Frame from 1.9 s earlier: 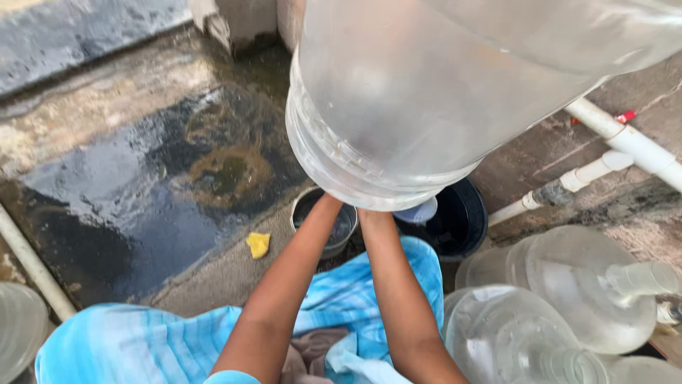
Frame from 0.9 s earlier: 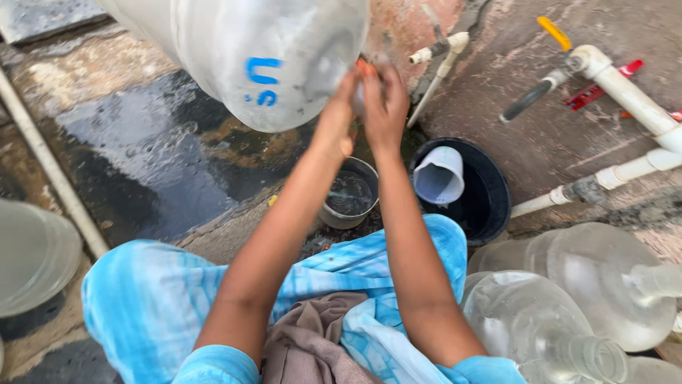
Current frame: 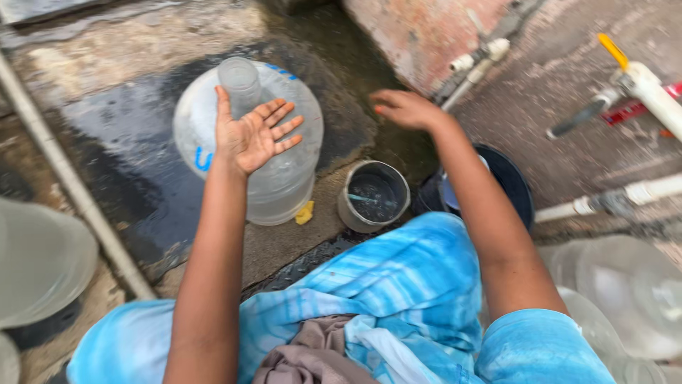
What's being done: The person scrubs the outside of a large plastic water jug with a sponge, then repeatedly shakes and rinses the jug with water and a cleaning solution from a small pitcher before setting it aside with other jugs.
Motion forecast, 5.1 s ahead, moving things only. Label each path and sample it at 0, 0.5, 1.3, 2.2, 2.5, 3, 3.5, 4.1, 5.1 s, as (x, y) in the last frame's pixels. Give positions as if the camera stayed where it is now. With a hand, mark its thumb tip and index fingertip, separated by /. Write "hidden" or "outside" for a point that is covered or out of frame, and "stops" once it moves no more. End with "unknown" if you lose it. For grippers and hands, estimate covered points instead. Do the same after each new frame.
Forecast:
large clear water jug with blue lettering: (256, 149) (256, 149) (266, 131) (264, 141) (262, 138) (260, 140) (262, 139) (254, 135) (264, 134)
small white plastic pitcher: (456, 190) (440, 171) (492, 201) (328, 21) outside outside outside outside (482, 95)
left hand: (213, 89)/(283, 101) (197, 83)/(256, 101) (213, 91)/(222, 103) (281, 119)/(236, 80) (282, 117)/(237, 79) (280, 118)/(238, 81) (270, 112)/(249, 89) (290, 126)/(228, 90) (248, 137)/(211, 103)
right hand: (378, 112)/(375, 97) (455, 182)/(473, 166) (511, 200)/(516, 196) (382, 2)/outside outside outside outside outside (518, 96)/(529, 79)

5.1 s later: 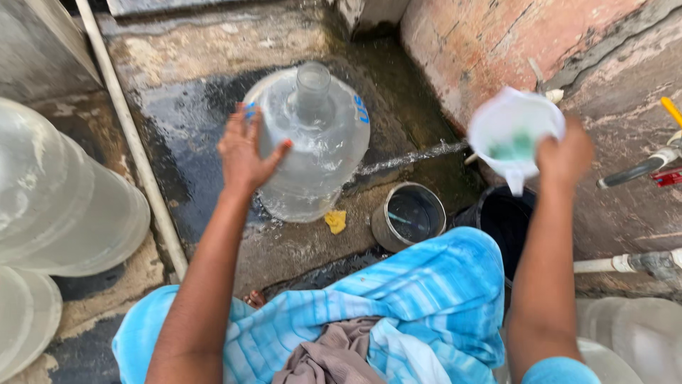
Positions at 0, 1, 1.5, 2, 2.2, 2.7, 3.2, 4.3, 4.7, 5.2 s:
large clear water jug with blue lettering: (305, 144) (265, 144) (287, 137) (286, 150) (285, 156) (269, 156) (269, 156) (280, 150) (277, 113) (307, 84)
small white plastic pitcher: (515, 133) (507, 233) stops
left hand: (289, 145)/(259, 110) (218, 205)/(224, 213) (201, 200)/(210, 182) (216, 171)/(187, 177) (289, 193)/(278, 186) (346, 282)/(350, 274) (384, 205)/(389, 197) (209, 217)/(223, 213) (193, 212)/(204, 186) (149, 141)/(148, 126)
right hand: (546, 139)/(557, 124) (267, 106)/(282, 81) unknown

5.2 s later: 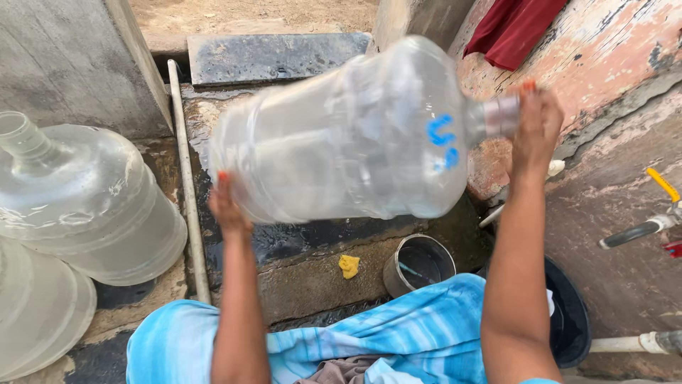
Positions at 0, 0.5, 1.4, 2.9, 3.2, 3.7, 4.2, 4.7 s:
large clear water jug with blue lettering: (343, 141) (296, 197) (313, 190) (310, 197) (306, 146) (313, 180) (296, 114) (310, 197)
left hand: (226, 173)/(224, 164) (239, 138)/(195, 147) (247, 143)/(220, 150) (235, 150)/(210, 170) (165, 135)/(187, 140) (216, 147)/(213, 160) (147, 116)/(163, 120) (246, 161)/(211, 174)
right hand: (520, 92)/(503, 96) (412, 208)/(400, 226) (420, 203)/(411, 219) (414, 195)/(404, 211) (436, 166)/(424, 173) (430, 183)/(418, 196) (450, 152)/(439, 151) (416, 194)/(402, 210)

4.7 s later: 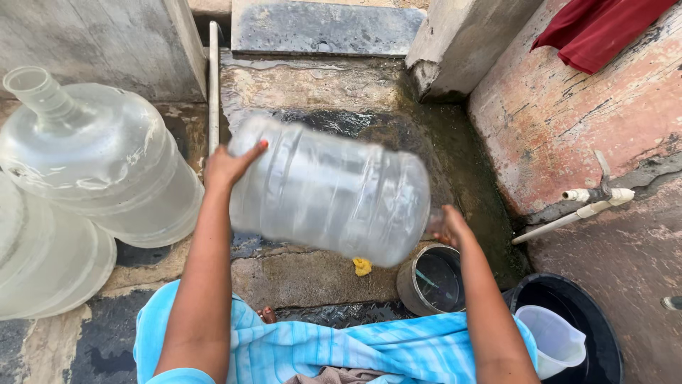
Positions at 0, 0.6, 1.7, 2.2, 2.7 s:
large clear water jug with blue lettering: (328, 192) (341, 109) (425, 155) (448, 94) (509, 80)
left hand: (265, 147)/(227, 154) (195, 138)/(190, 100) (487, 179)/(462, 46) unknown
right hand: (445, 202)/(426, 216) (504, 173)/(486, 162) (386, 227)/(370, 218) (387, 157)/(372, 145) (396, 167)/(382, 154)

